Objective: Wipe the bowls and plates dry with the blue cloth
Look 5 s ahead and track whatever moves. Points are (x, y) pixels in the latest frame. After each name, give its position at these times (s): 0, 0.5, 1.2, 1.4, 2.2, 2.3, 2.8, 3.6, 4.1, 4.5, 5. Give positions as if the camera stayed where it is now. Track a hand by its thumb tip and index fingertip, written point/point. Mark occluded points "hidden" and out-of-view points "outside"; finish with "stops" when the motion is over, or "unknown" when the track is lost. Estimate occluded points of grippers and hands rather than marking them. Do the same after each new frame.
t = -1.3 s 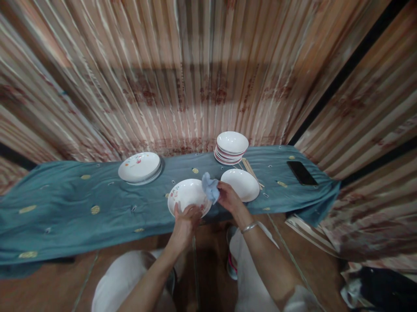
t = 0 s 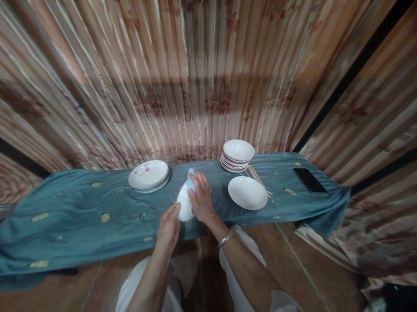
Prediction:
blue cloth: (191, 180) (201, 183) (182, 187) (178, 188) (202, 186) (201, 190) (201, 198) (187, 216) (181, 207) (176, 199) (182, 189)
white floral plate: (188, 200) (187, 199) (191, 199) (191, 199) (186, 199) (185, 200) (184, 198) (183, 197) (187, 193) (191, 191) (192, 194)
left hand: (183, 203)/(185, 201) (177, 203)/(177, 202) (178, 202)/(179, 201) (178, 202)/(177, 202) (171, 202)/(175, 196) (170, 203)/(174, 195) (167, 202)/(171, 195) (167, 202)/(171, 193) (165, 201)/(175, 193) (166, 200)/(173, 192) (174, 196)/(181, 192)
right hand: (191, 190)/(190, 175) (202, 179)/(198, 174) (180, 202)/(177, 185) (177, 203)/(171, 189) (203, 184)/(201, 180) (202, 186)/(201, 182) (197, 203)/(203, 194) (187, 236)/(182, 216) (182, 223)/(171, 212) (176, 215)/(169, 200) (184, 194)/(182, 180)

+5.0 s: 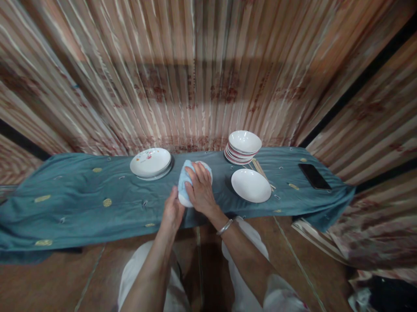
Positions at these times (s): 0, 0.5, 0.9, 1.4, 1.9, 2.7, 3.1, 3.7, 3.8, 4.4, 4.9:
blue cloth: (185, 178) (204, 174) (200, 178) (195, 185) (188, 191) (193, 179) (197, 184) (195, 198) (193, 199) (181, 190) (189, 179)
white floral plate: (195, 183) (193, 184) (189, 184) (186, 184) (187, 183) (186, 184) (188, 184) (188, 184) (188, 184) (192, 181) (192, 183)
left hand: (177, 184)/(184, 181) (182, 186)/(184, 186) (175, 186)/(180, 180) (173, 187)/(176, 182) (173, 187)/(179, 181) (176, 187)/(179, 180) (175, 187)/(178, 180) (173, 187)/(176, 180) (173, 187)/(175, 180) (178, 188)/(181, 184) (181, 185)/(183, 181)
right hand: (187, 183)/(185, 168) (206, 173)/(206, 163) (201, 181)/(206, 170) (196, 192)/(201, 179) (190, 201)/(190, 184) (194, 187)/(197, 173) (199, 191)/(202, 179) (198, 203)/(196, 192) (197, 205)/(194, 194) (183, 199)/(180, 183) (190, 183)/(193, 167)

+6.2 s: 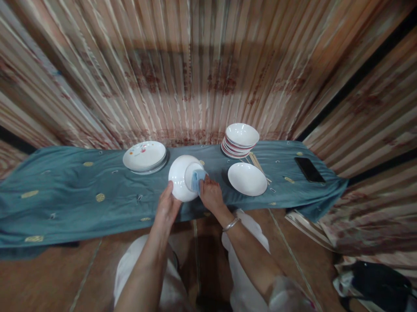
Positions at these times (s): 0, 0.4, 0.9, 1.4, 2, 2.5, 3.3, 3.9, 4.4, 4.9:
blue cloth: (197, 179) (196, 189) (186, 196) (183, 188) (195, 174) (196, 180) (183, 183) (193, 166) (209, 167) (208, 172)
white floral plate: (186, 178) (187, 178) (187, 176) (188, 174) (188, 177) (187, 176) (191, 173) (195, 175) (194, 175) (194, 172)
left hand: (173, 181)/(177, 176) (172, 180)/(175, 174) (173, 177)/(179, 176) (176, 178)/(180, 178) (177, 178)/(180, 174) (175, 178)/(178, 173) (180, 180)/(182, 180) (185, 180)/(188, 178) (183, 178)/(186, 178) (184, 177)/(185, 176)
right hand: (201, 181)/(205, 175) (198, 192)/(202, 190) (188, 200)/(193, 200) (189, 189)/(184, 180) (199, 179)/(198, 167) (201, 187)/(200, 178) (185, 192)/(183, 175) (193, 166)/(191, 154) (211, 161)/(205, 163) (207, 162)/(202, 167)

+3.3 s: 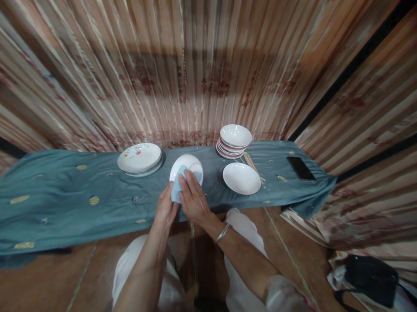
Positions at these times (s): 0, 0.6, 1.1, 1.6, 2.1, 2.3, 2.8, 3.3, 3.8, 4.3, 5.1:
blue cloth: (179, 184) (187, 167) (205, 168) (203, 173) (188, 189) (186, 195) (197, 195) (225, 168) (197, 188) (196, 190) (179, 175)
white floral plate: (186, 174) (190, 176) (189, 176) (188, 172) (187, 171) (189, 171) (192, 172) (195, 180) (195, 185) stops
left hand: (175, 181)/(177, 181) (180, 181)/(183, 179) (178, 179)/(181, 179) (179, 177)/(180, 177) (179, 176)/(181, 177) (183, 177)/(183, 179) (191, 183)/(189, 186) (203, 193)/(202, 193) (202, 206)/(205, 206) unknown
right hand: (180, 193)/(178, 176) (188, 167)/(185, 156) (206, 162)/(200, 164) (202, 163)/(198, 168) (191, 181)/(184, 182) (185, 184)/(182, 186) (197, 183)/(194, 186) (227, 166)/(224, 172) (201, 190)/(198, 186) (203, 189)/(200, 188) (184, 178)/(180, 172)

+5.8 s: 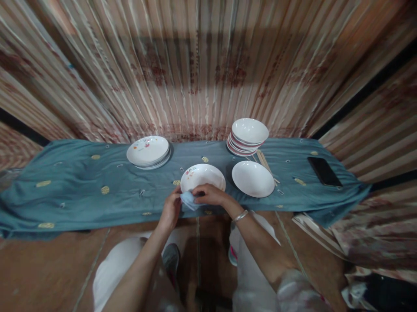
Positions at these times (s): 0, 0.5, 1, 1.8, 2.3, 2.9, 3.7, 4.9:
blue cloth: (190, 201) (213, 193) (204, 182) (194, 198) (223, 179) (217, 180) (257, 166) (269, 172)
white floral plate: (203, 182) (202, 184) (202, 184) (202, 183) (202, 185) (202, 184) (240, 171) (253, 175)
left hand: (182, 194)/(186, 186) (190, 193)/(184, 186) (190, 194)/(184, 185) (189, 195)/(184, 186) (190, 194)/(184, 185) (190, 194)/(185, 185) (225, 180)/(221, 167) (236, 182)/(234, 172)
right hand: (195, 201)/(192, 201) (215, 195)/(211, 194) (210, 179)/(206, 177) (200, 199)/(191, 200) (220, 190)/(217, 192) (223, 178)/(222, 172) (264, 168)/(261, 163) (278, 173)/(276, 171)

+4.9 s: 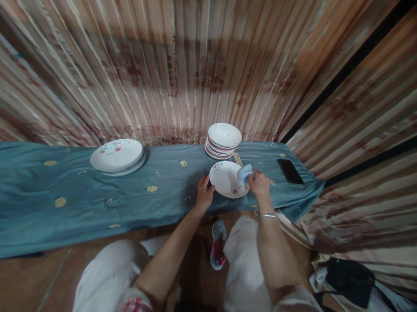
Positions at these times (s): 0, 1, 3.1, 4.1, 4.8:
blue cloth: (244, 175) (194, 178) (138, 157) (183, 181) (196, 190)
white floral plate: (117, 155) (117, 155) (110, 155) (152, 170) (171, 189)
left hand: (214, 186)/(212, 176) (188, 184)/(180, 174) unknown
right hand: (252, 175)/(250, 174) (199, 180)/(197, 174) (138, 152)/(140, 152) (184, 173)/(183, 170) (197, 178)/(196, 176)

